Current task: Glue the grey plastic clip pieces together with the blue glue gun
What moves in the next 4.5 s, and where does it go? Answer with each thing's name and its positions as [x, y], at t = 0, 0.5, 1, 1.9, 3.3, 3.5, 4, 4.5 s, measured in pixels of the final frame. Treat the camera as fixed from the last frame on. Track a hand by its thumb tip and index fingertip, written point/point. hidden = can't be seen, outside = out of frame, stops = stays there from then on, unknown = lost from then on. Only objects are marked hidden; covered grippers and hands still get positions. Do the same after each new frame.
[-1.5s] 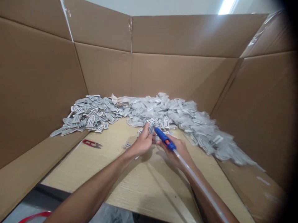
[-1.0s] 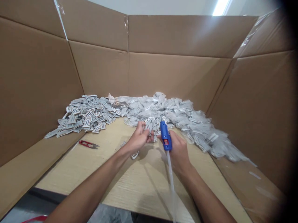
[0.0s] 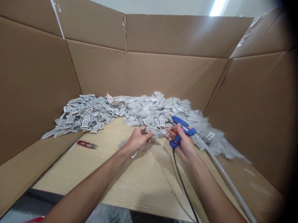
blue glue gun: [182, 128] [177, 128] [167, 134] [164, 137] [172, 130] [174, 128] [173, 129] [178, 128]
grey plastic clip piece: [154, 131] [151, 134] [147, 132] [147, 132] [156, 152] [155, 151] [154, 156] [138, 138]
left hand: [157, 132]/[152, 134] [154, 126]/[150, 130] [150, 128]/[151, 129] [150, 130]/[150, 132] [163, 150]/[158, 156] [162, 150]/[156, 156] [162, 153]/[158, 159] [142, 138]/[138, 141]
right hand: [177, 122]/[170, 129] [168, 126]/[166, 131] [162, 135]/[161, 143] [158, 139]/[161, 145] [166, 128]/[163, 137] [171, 126]/[168, 135] [171, 127]/[168, 137] [174, 124]/[173, 133]

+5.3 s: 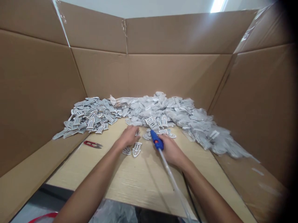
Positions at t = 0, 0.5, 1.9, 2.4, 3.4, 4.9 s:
blue glue gun: [156, 140] [153, 140] [169, 129] [170, 128] [164, 134] [183, 126]
grey plastic clip piece: [137, 133] [135, 124] [155, 134] [155, 133] [148, 128] [159, 132]
left hand: [139, 136]/[139, 133] [134, 129]/[135, 122] [160, 137]/[160, 130] [160, 134]/[155, 132] [155, 133]/[152, 125] [155, 141]/[161, 131]
right hand: [157, 146]/[156, 143] [155, 148]/[153, 144] [161, 133]/[164, 133] [162, 132]/[167, 133] [157, 135]/[160, 144] [179, 121]/[174, 128]

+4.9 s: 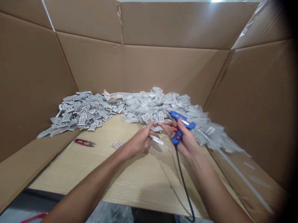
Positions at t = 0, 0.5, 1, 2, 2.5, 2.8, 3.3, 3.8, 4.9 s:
blue glue gun: [181, 123] [176, 123] [172, 127] [164, 130] [160, 134] [166, 129] [181, 121] [183, 122] [167, 128]
grey plastic clip piece: [156, 129] [154, 128] [144, 122] [147, 125] [147, 125] [148, 125] [155, 131] [157, 132] [147, 128]
left hand: [151, 139]/[158, 128] [155, 132]/[156, 128] [147, 121]/[145, 122] [151, 126]/[151, 125] [152, 128]/[151, 124] [153, 125]/[148, 123] [158, 132]/[153, 132] [161, 133]/[155, 132] [150, 125]/[149, 125]
right hand: [177, 117]/[172, 125] [169, 121]/[167, 131] [167, 125]/[163, 136] [157, 130]/[160, 137] [154, 136]/[156, 138] [160, 130]/[163, 133] [174, 118]/[170, 126] [177, 117]/[171, 124] [162, 129]/[160, 138]

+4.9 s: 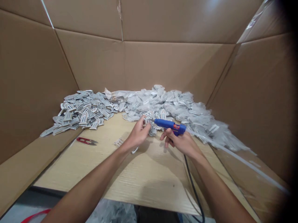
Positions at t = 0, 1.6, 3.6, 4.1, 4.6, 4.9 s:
blue glue gun: [169, 126] [165, 131] [174, 124] [154, 135] [169, 124] [171, 123]
grey plastic clip piece: [135, 149] [135, 149] [135, 149] [137, 130] [144, 127] [152, 130]
right hand: [165, 127]/[162, 137] [160, 133]/[161, 135] [163, 127]/[165, 132] [157, 143]/[154, 140] [161, 133]/[163, 133] [162, 129]/[163, 129]

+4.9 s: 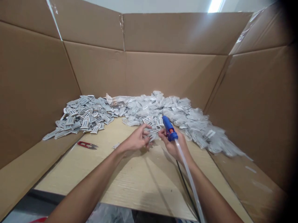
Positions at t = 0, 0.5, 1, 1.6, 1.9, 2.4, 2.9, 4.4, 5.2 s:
blue glue gun: [169, 128] [160, 134] [170, 128] [169, 128] [164, 133] [162, 134] [161, 134] [169, 130] [173, 127]
grey plastic clip piece: [150, 134] [153, 140] [148, 128] [146, 131] [145, 129] [145, 128] [146, 128] [149, 130] [156, 135]
left hand: [156, 138]/[153, 130] [160, 140]/[158, 139] [155, 132]/[151, 128] [152, 129]/[152, 129] [150, 131]/[148, 127] [151, 136]/[150, 127] [151, 137]/[150, 129] [155, 134]/[152, 130] [160, 137]/[153, 136]
right hand: [160, 133]/[161, 134] [156, 141]/[160, 140] [162, 130]/[164, 132] [162, 130]/[164, 133] [158, 133]/[160, 141] [157, 135]/[158, 143] [156, 136]/[159, 145] [160, 132]/[162, 135] [166, 124]/[162, 133]

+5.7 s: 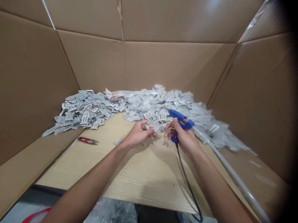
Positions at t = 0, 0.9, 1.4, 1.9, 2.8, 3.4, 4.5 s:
blue glue gun: [181, 121] [167, 127] [167, 127] [166, 128] [176, 122] stops
grey plastic clip piece: [155, 128] [147, 123] [147, 123] [147, 123] [154, 131] [157, 136] hidden
left hand: [157, 129]/[153, 129] [150, 122]/[149, 124] [151, 122]/[149, 124] [151, 123]/[149, 125] [158, 128]/[155, 133] [162, 135]/[156, 142] unknown
right hand: [175, 116]/[169, 126] [161, 130]/[160, 135] [160, 130]/[160, 135] [159, 131]/[160, 135] [166, 123]/[165, 129] [168, 120]/[166, 131] [169, 120]/[168, 128]

